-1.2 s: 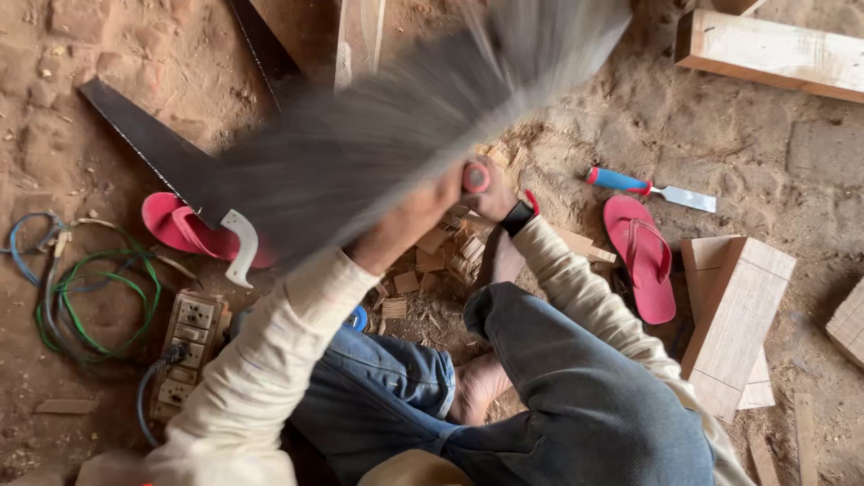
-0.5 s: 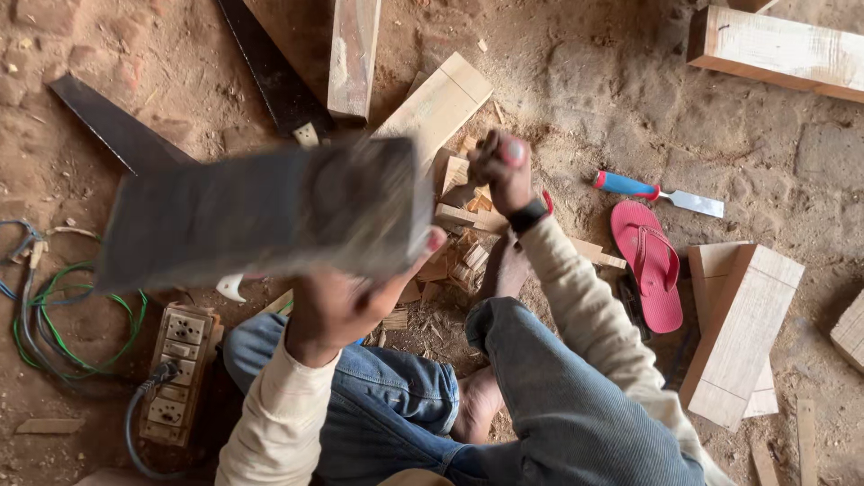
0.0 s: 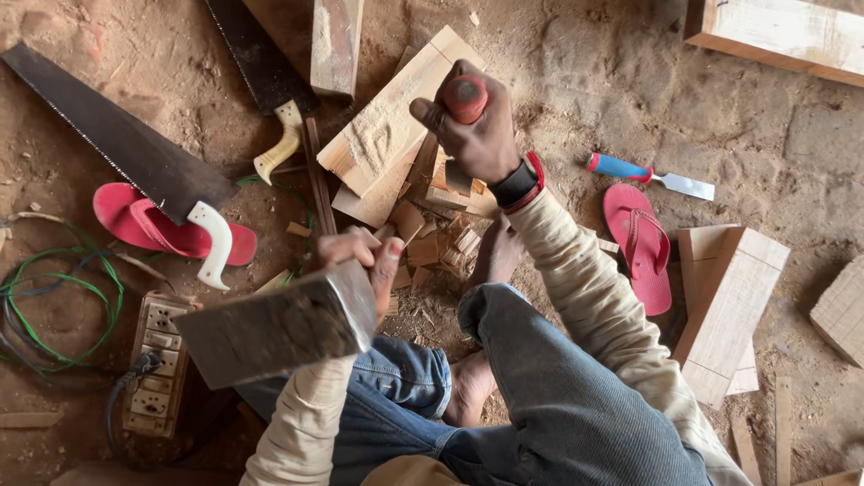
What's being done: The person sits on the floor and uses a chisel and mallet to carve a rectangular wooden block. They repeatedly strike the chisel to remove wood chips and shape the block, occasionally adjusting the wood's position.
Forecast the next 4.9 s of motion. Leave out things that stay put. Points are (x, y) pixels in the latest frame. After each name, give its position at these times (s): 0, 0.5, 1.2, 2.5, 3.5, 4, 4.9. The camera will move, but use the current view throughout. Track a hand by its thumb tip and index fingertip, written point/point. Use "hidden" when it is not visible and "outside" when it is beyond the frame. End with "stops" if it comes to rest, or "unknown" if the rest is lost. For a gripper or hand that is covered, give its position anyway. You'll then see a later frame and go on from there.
heavy steel adze-style hammer: (281, 324) (293, 317) (386, 101) (264, 316) (264, 311) (263, 314) (252, 312)
red-handled chisel: (462, 124) (460, 145) (481, 186) (524, 187) (505, 175) (489, 177) (553, 116)
notched wooden block: (483, 205) (483, 205) (483, 205) (483, 205) (500, 194) (479, 189) (494, 198)
left hand: (396, 245)/(366, 253) (412, 236)/(385, 232) (447, 199)/(423, 151) (383, 249)/(354, 255) (374, 233)/(347, 240) (372, 236)/(345, 243) (359, 234)/(323, 235)
right hand: (418, 107)/(448, 110) (423, 148)/(450, 143) (453, 201)/(450, 152) (490, 199)/(507, 199) (498, 190)/(509, 173) (485, 195)/(506, 188) (547, 76)/(573, 63)

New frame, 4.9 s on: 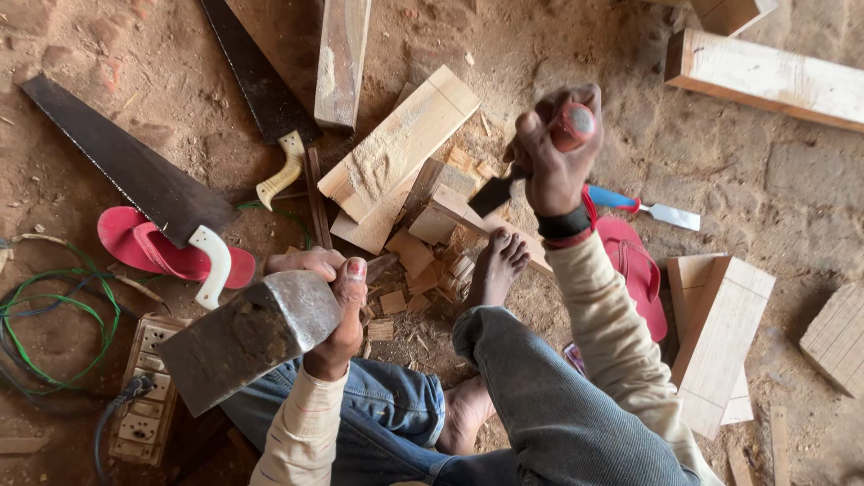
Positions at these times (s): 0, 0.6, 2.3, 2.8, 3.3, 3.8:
heavy steel adze-style hammer: (250, 337) (252, 340) (250, 279) (467, 93) (403, 137) (295, 255)
red-handled chisel: (537, 155) (524, 159) (490, 180) (508, 174) (528, 166) (549, 158)
left hand: (354, 263)/(320, 264) (355, 265)/(322, 265) (364, 230)/(418, 217) (514, 200)/(508, 143) (462, 216)/(452, 157) (412, 217)/(410, 220)
right hand: (531, 119)/(555, 108) (531, 114)/(538, 133) (472, 182)/(472, 173) (469, 182)/(474, 147) (448, 192)/(456, 167) (568, 134)/(572, 142)

